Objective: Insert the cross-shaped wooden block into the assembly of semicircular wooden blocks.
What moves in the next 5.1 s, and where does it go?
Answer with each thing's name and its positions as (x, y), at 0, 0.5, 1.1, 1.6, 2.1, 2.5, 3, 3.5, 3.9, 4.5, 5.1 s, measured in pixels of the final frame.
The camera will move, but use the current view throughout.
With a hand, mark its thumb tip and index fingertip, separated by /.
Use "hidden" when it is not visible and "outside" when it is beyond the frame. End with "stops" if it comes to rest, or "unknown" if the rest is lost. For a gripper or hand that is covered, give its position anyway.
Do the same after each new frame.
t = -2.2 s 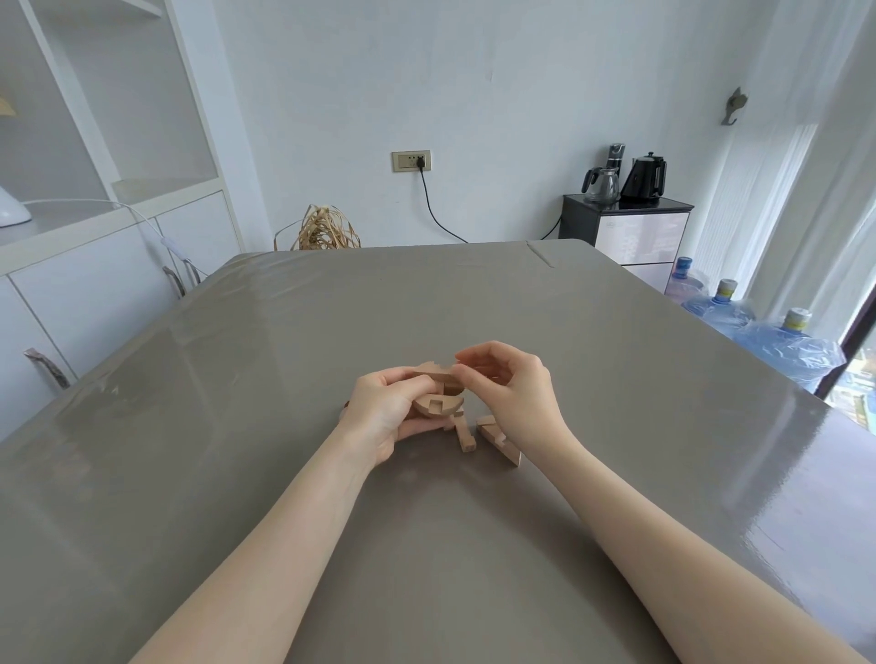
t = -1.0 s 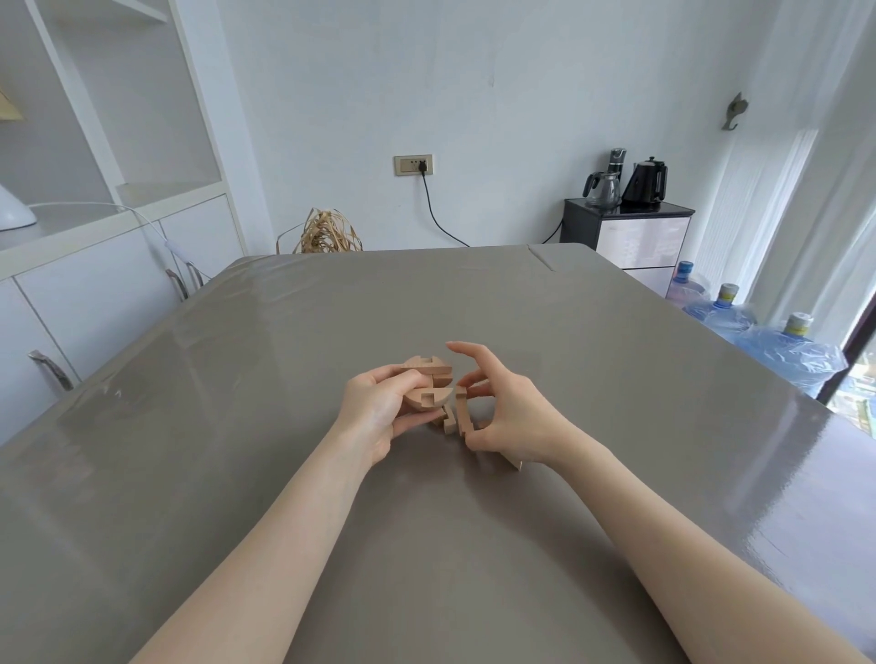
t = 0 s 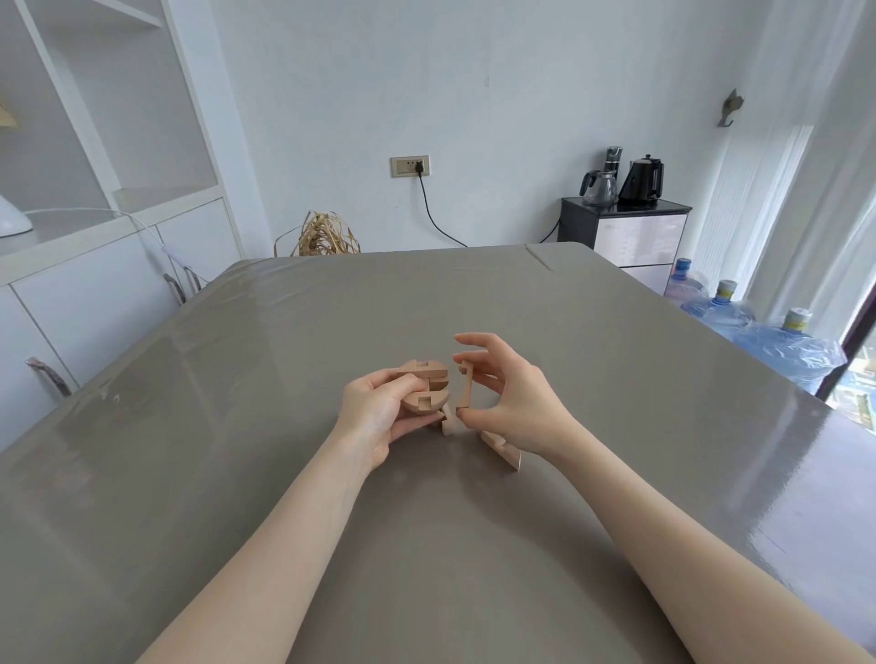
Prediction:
semicircular wooden block assembly: (426, 386) (428, 391) (430, 398) (431, 398) (432, 397) (433, 397) (437, 394) (434, 403) (436, 408) (437, 413) (419, 400)
notched wooden cross piece: (464, 387) (457, 379) (442, 389) (442, 391) (442, 392) (443, 393) (445, 386) (436, 389) (439, 393) (441, 400) (423, 386)
left hand: (425, 389)/(429, 381) (426, 392)/(430, 384) (433, 397)/(441, 384) (433, 398)/(440, 385) (432, 398)/(443, 383) (437, 395)/(447, 383) (453, 381)/(451, 385) (441, 393)/(441, 384) (442, 399)/(453, 394) (439, 402)/(458, 395) (429, 396)/(438, 385)
right hand: (462, 415)/(450, 343) (456, 413)/(453, 344) (437, 421)/(441, 345) (438, 422)/(441, 343) (435, 419)/(439, 343) (430, 418)/(439, 349) (441, 420)/(441, 348) (457, 406)/(442, 350) (474, 418)/(434, 355) (462, 426)/(427, 369) (451, 421)/(422, 359)

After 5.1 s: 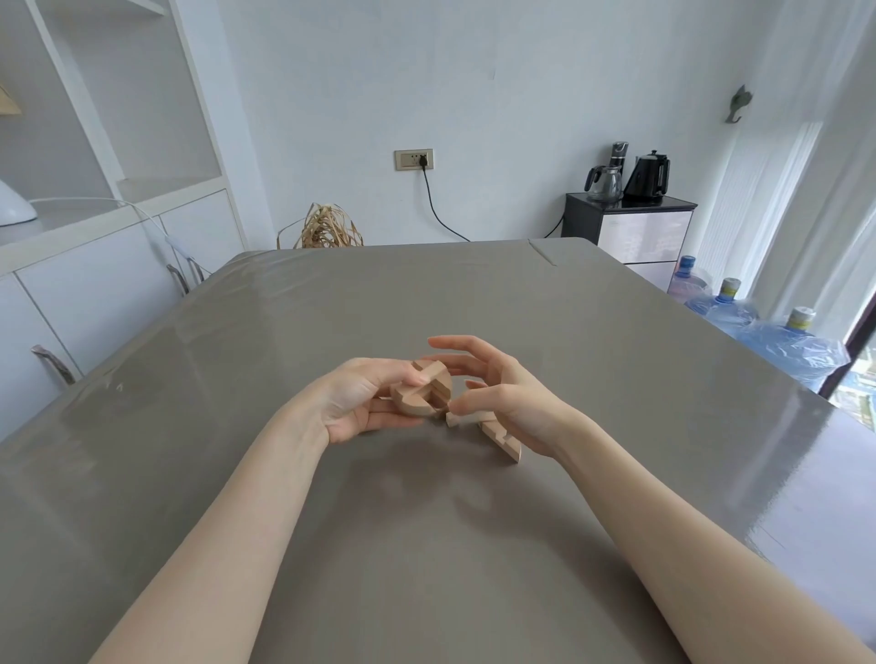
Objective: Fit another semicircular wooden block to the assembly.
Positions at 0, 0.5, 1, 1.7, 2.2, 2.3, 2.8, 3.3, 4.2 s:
semicircular wooden block assembly: (420, 392) (372, 349) (360, 345) (362, 350) (382, 363) (385, 366) (402, 385) (415, 391) (415, 393)
notched wooden cross piece: (424, 378) (372, 338) (358, 334) (360, 339) (380, 350) (383, 353) (401, 372) (418, 380) hidden
semicircular wooden block: (345, 409) (345, 409) (338, 411) (354, 411) (426, 397) (426, 398) (434, 361) (424, 359) (411, 380)
left hand: (431, 388)/(440, 377) (376, 344)/(374, 339) (363, 338)/(357, 331) (365, 343)/(358, 334) (385, 355)/(382, 345) (388, 358)/(386, 348) (407, 376)/(406, 363) (419, 369)/(428, 373) (407, 355)/(427, 374)
right hand: (452, 413)/(424, 351) (412, 403)/(397, 368) (348, 419)/(360, 388) (366, 413)/(376, 388) (437, 404)/(436, 376) (437, 403)/(437, 376) (438, 376)/(446, 347) (429, 370)/(435, 337) (422, 384)/(423, 343)

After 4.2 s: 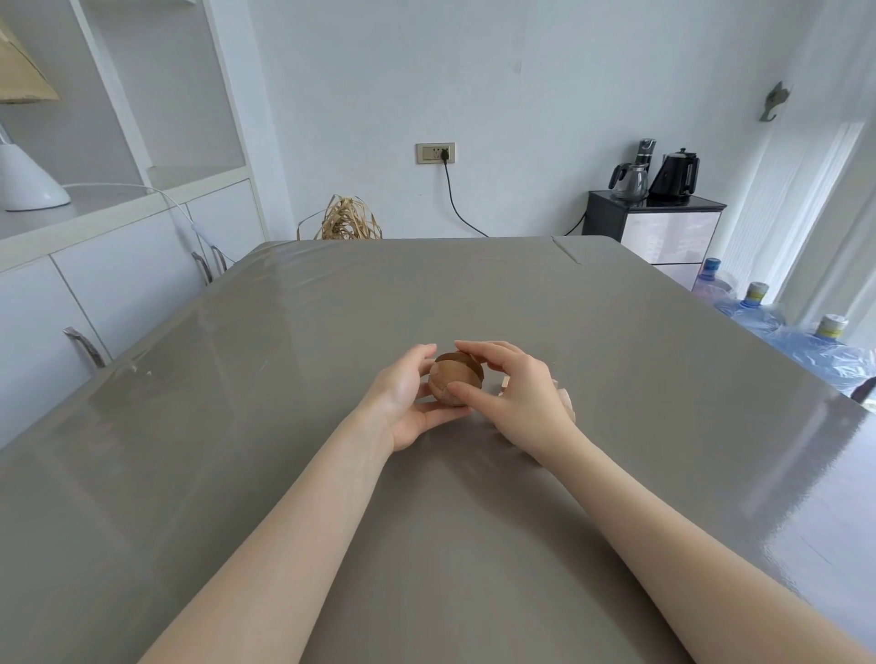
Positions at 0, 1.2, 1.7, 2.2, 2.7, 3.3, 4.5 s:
semicircular wooden block assembly: (442, 387) (435, 386) (434, 382) (435, 384) (438, 385) (456, 371) (455, 369)
semicircular wooden block: (458, 374) (455, 378) (458, 377) (463, 381) (464, 383) (483, 369) (480, 368)
left hand: (437, 349)/(454, 369) (444, 365)/(456, 375) (442, 359)/(450, 374) (441, 356)/(450, 377) (442, 354)/(450, 372) (455, 411)/(466, 318) (469, 402)/(460, 334)
right hand: (453, 379)/(455, 338) (476, 408)/(441, 351) (459, 412)/(439, 340) (448, 413)/(442, 348) (450, 413)/(446, 353) (466, 405)/(465, 342) (475, 401)/(475, 331)

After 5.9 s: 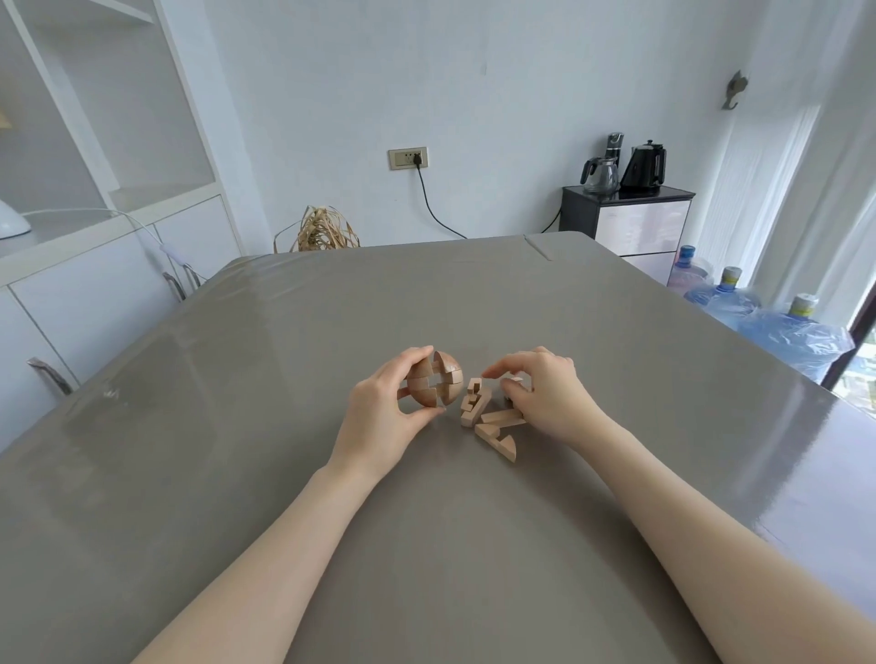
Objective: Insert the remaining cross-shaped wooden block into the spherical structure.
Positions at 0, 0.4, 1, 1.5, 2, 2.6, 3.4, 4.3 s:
semicircular wooden block assembly: (428, 379) (429, 377) (427, 376) (426, 377) (427, 382) (432, 388) (438, 393) (442, 402)
semicircular wooden block: (452, 376) (452, 374) (450, 373) (448, 374) (447, 373) (460, 384) (466, 389) (470, 398)
notched wooden cross piece: (472, 401) (472, 401) (479, 398) (480, 383) (454, 379) (442, 385) (450, 391) (456, 404)
left hand: (442, 410)/(434, 348) (443, 407)/(432, 346) (444, 404)/(429, 346) (439, 406)/(429, 346) (444, 411)/(432, 350) (450, 415)/(439, 355) (454, 423)/(451, 361) (459, 440)/(450, 367)
right hand: (515, 371)/(484, 370) (464, 389)/(461, 373) (473, 410)/(469, 371) (463, 394)/(468, 359) (451, 397)/(457, 357) (446, 410)/(432, 343) (459, 414)/(436, 362) (453, 428)/(441, 379)

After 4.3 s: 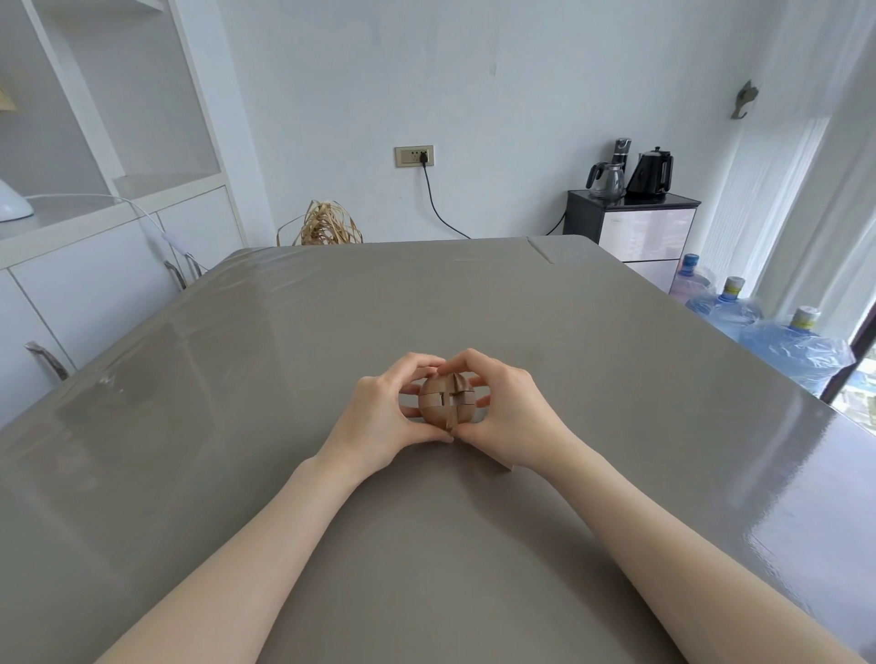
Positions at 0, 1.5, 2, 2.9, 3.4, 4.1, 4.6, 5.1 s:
semicircular wooden block assembly: (437, 401) (436, 387) (440, 384) (444, 384) (437, 370) (425, 368) (423, 366) (417, 355)
semicircular wooden block: (465, 398) (464, 377) (469, 385) (473, 385) (460, 364) (437, 351) (436, 347) (428, 334)
notched wooden cross piece: (450, 404) (450, 391) (453, 393) (458, 392) (448, 372) hidden hidden hidden
left hand: (452, 440)/(446, 366) (458, 418)/(450, 364) (462, 419)/(455, 357) (466, 421)/(456, 360) (458, 395)/(438, 356) (425, 350)/(440, 371) (412, 344)/(448, 379) (396, 348)/(445, 362)
right hand: (447, 427)/(437, 378) (449, 386)/(447, 356) (460, 367)/(457, 346) (465, 362)/(459, 351) (489, 344)/(478, 346) (498, 352)/(487, 355) (494, 354)/(486, 357) (502, 353)/(493, 355)

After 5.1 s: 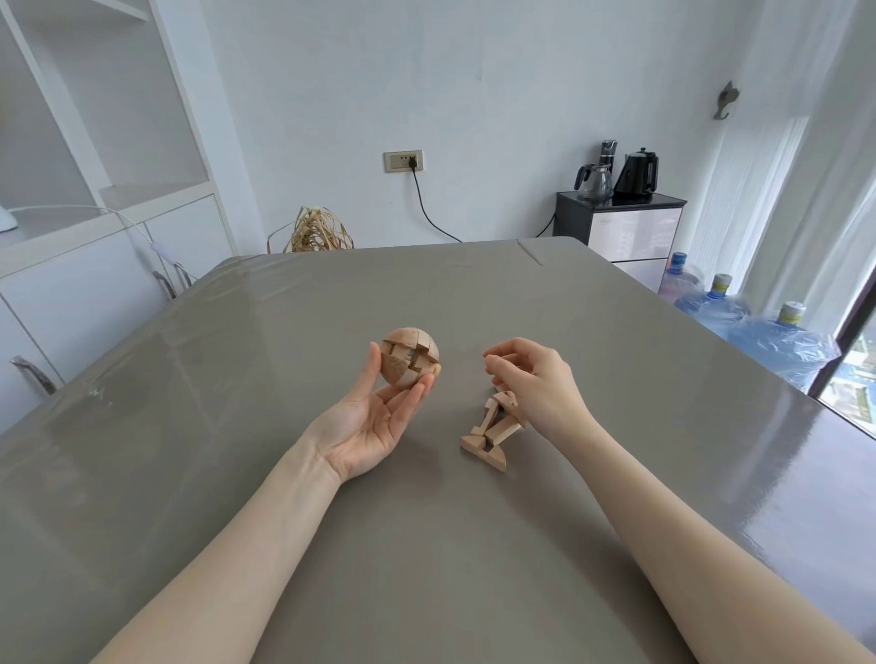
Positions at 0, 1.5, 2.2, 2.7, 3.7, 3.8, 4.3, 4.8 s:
semicircular wooden block assembly: (408, 360) (420, 369) (422, 371) (420, 373) (424, 390) (425, 391) (426, 379) (427, 379)
semicircular wooden block: (418, 340) (428, 349) (432, 352) (428, 350) hidden hidden (438, 358) (440, 359)
notched wooden cross piece: (509, 404) (511, 402) (499, 378) (453, 364) (436, 384) (441, 388) (430, 372) (431, 373)
left hand: (386, 354)/(436, 367) (404, 365)/(441, 373) (405, 369)/(443, 378) (409, 369)/(446, 382) (421, 376)/(455, 397) (420, 378)/(456, 399) (413, 372)/(455, 394) (413, 371)/(456, 391)
right hand: (492, 356)/(483, 359) (521, 406)/(471, 384) (517, 400)/(472, 349) (489, 393)/(432, 308) (486, 393)/(401, 317) (483, 393)/(400, 319) (449, 388)/(444, 312) (447, 390)/(454, 320)

